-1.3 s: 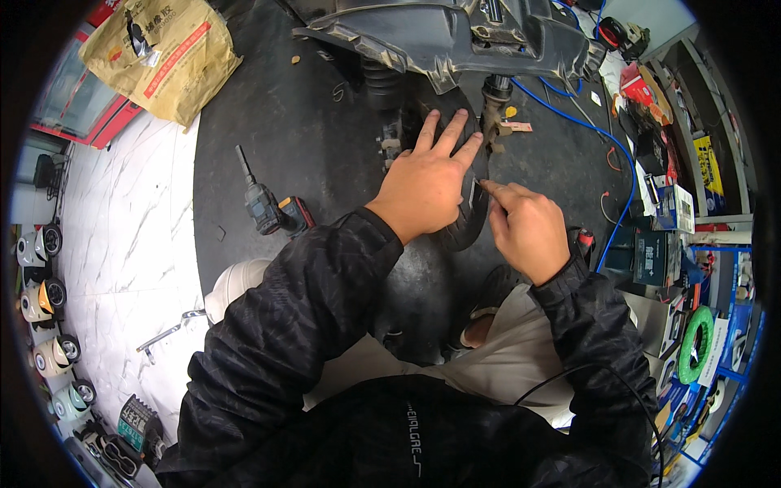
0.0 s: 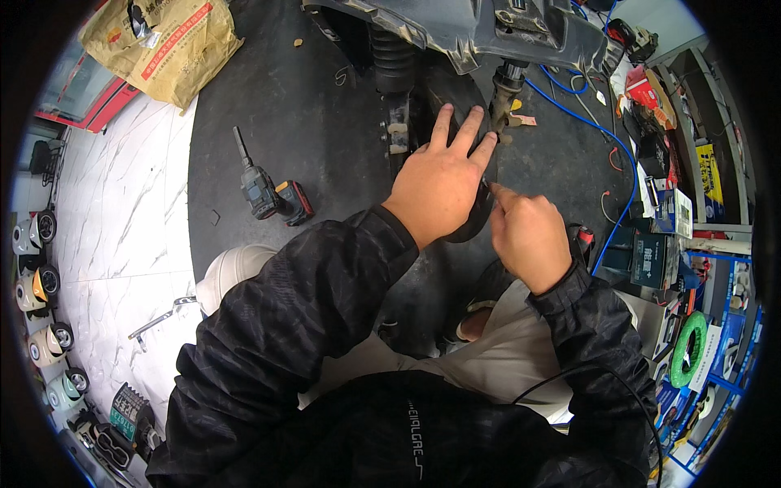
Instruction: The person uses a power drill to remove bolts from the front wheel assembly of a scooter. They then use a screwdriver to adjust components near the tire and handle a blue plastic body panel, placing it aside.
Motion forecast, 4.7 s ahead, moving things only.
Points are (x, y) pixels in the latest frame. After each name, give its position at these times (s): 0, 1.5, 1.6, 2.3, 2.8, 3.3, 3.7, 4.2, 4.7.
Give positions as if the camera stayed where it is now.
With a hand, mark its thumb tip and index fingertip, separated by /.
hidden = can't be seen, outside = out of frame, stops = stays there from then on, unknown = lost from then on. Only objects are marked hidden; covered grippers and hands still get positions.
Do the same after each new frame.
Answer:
scooter front wheel with black tire: (456, 161) (453, 161) (455, 160) (457, 161) (461, 154) (467, 165) (445, 149) (458, 155) (461, 146)
small thin metal blade tool: (488, 185) (485, 188) (487, 219) (487, 182) (514, 223) (546, 190) (531, 200) (530, 205) (481, 194)
left hand: (460, 187)/(489, 135) (459, 187)/(488, 135) (460, 187)/(488, 136) (462, 187)/(488, 133) (470, 175)/(483, 123) (464, 197)/(476, 146) (401, 248)/(412, 231) (428, 229)/(453, 218) (465, 198)/(466, 214)
right hand: (501, 210)/(495, 193) (499, 216)/(495, 205) (496, 235)/(495, 231) (498, 211)/(492, 190) (524, 237)/(517, 226) (562, 204)/(556, 188) (551, 220)/(543, 199) (544, 224)/(537, 210) (485, 206)/(474, 225)

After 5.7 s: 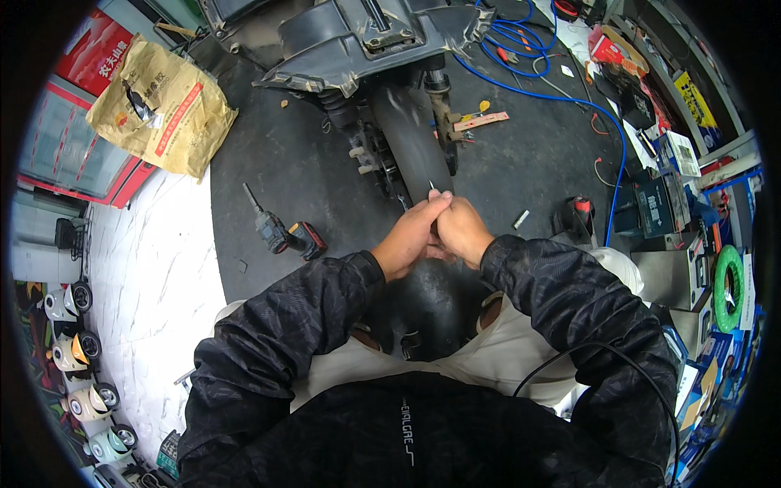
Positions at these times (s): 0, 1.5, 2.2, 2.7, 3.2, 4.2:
left hand: (445, 192)/(458, 216) (442, 193)/(454, 217) (442, 191)/(456, 216) (443, 194)/(456, 221) (441, 194)/(455, 222) (450, 232)/(451, 253)
right hand: (433, 193)/(424, 220) (429, 195)/(423, 221) (428, 193)/(423, 220) (428, 196)/(425, 224) (427, 197)/(424, 227) (441, 250)/(440, 261)

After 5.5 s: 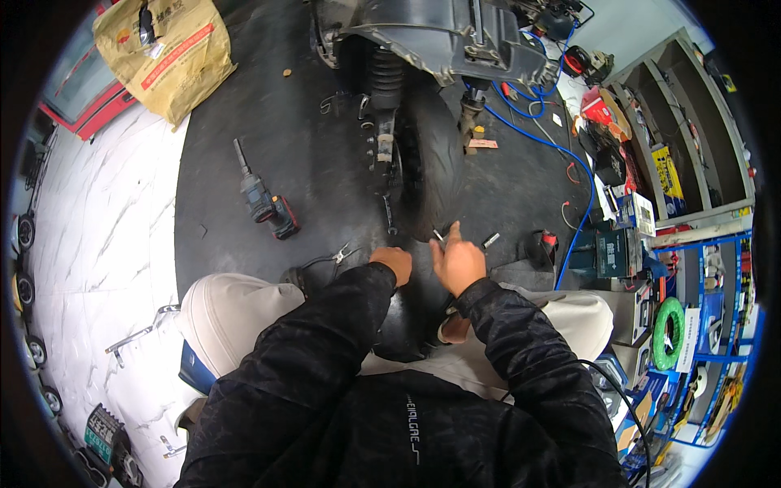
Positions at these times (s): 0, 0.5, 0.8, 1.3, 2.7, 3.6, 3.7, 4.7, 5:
scooter front wheel with black tire: (428, 165) (428, 154) (418, 155) (417, 160) hidden (415, 152) (415, 152) hidden hidden
small thin metal blade tool: (438, 235) (525, 163) (505, 151) hidden hidden hidden hidden hidden hidden
blue plastic fender with dirty brown underside: hidden hidden hidden hidden (208, 420) (177, 386) (174, 383) (299, 45) (402, 92)
left hand: (403, 269)/(398, 263) (441, 201)/(443, 176) (419, 241)/(441, 229) (386, 226)/(401, 212) (182, 399)/(196, 407) (149, 395)/(160, 403) (141, 389)/(152, 400) (274, 289)/(264, 288) (337, 290)/(339, 277)
right hand: (434, 244)/(455, 228) (525, 179)/(527, 183) (509, 166)/(507, 163) (471, 181)/(464, 181) (508, 178)/(507, 177) (423, 220)/(426, 203) (424, 223)/(427, 204) (573, 19)/outside (598, 109)/(565, 82)

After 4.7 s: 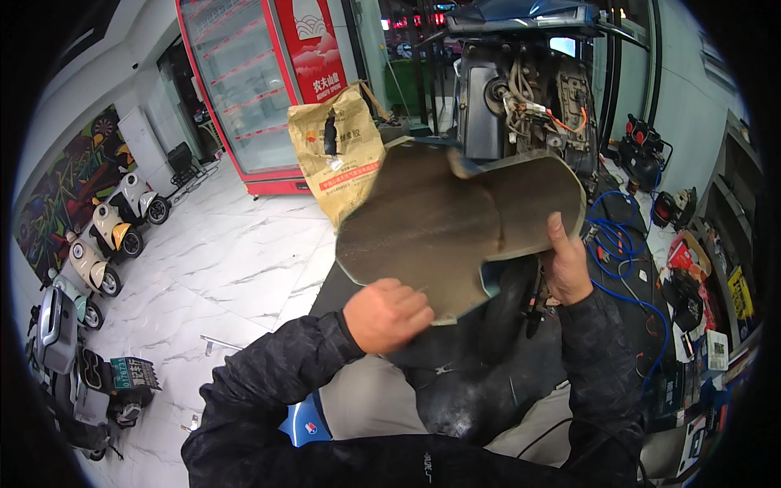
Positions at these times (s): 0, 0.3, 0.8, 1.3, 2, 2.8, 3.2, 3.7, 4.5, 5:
blue plastic fender with dirty brown underside: (451, 229) (487, 254) (520, 276) (526, 248) (529, 258) (525, 264) (525, 258) (516, 256) (519, 258) (519, 264)
left hand: (413, 323)/(411, 317) (440, 339)/(443, 331) (411, 258)/(442, 259) (436, 282)/(455, 262) (480, 317)/(491, 312) (472, 309)/(488, 304) (476, 306)/(482, 296) (474, 297)/(477, 292) (467, 288)/(469, 304) (472, 294)/(481, 296)
right hand: (553, 211)/(540, 191) (594, 253)/(580, 241) (622, 265)/(606, 254) (640, 261)/(626, 247) (631, 265)/(622, 249) (631, 266)/(624, 252) (630, 271)/(628, 256) (620, 274)/(620, 260) (615, 274)/(612, 263) (614, 273)/(611, 259)

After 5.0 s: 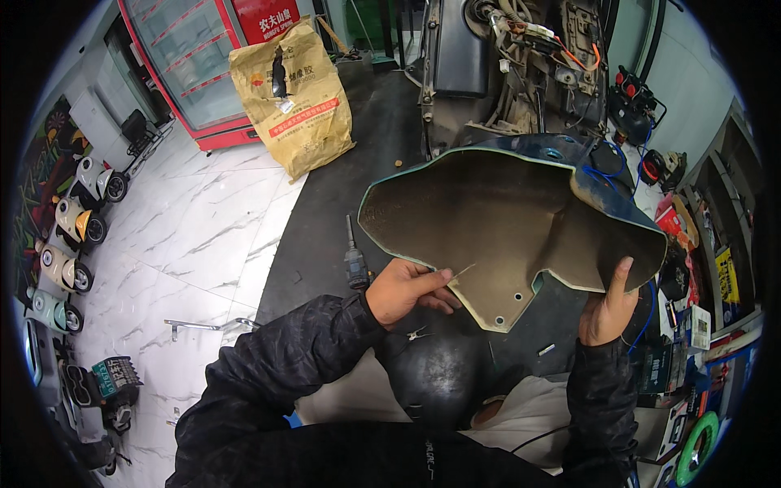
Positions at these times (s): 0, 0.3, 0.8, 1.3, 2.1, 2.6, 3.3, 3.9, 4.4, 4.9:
blue plastic fender with dirty brown underside: (506, 229) (501, 230) (498, 227) (392, 225) (240, 383) (276, 378) stops
left hand: (446, 274)/(457, 273) (442, 277)/(454, 275) (435, 293)/(445, 294) (330, 320)/(345, 322) (256, 416)/(261, 415) (288, 410)/(295, 407) (220, 373)/(234, 377) (476, 358)/(485, 307) (469, 322)/(478, 292) (463, 328)/(476, 313)
right hand: (628, 261)/(622, 238) (624, 263)/(618, 240) (634, 272)/(619, 246) (581, 291)/(564, 271) (538, 385)/(545, 366) (541, 394)/(548, 374) (463, 388)/(480, 386) (457, 310)/(440, 298) (470, 302)/(439, 301) (463, 308)/(443, 333)

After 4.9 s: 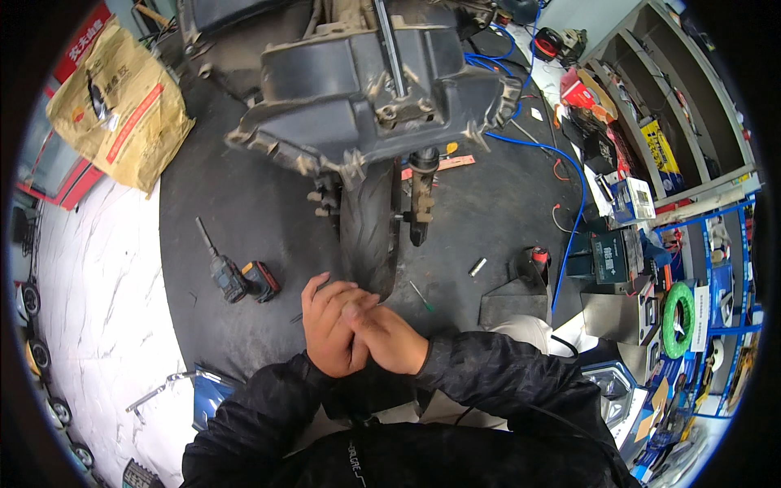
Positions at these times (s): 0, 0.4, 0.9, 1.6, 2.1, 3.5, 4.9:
left hand: (362, 324)/(370, 301) (363, 339)/(360, 316) (225, 478)/(220, 440) unknown
right hand: (349, 310)/(342, 334) (390, 314)/(392, 323) (560, 454)/(560, 456) (698, 318)/(676, 352) (658, 255)/(649, 273) (684, 110)/(678, 115) (713, 93)/(711, 97)

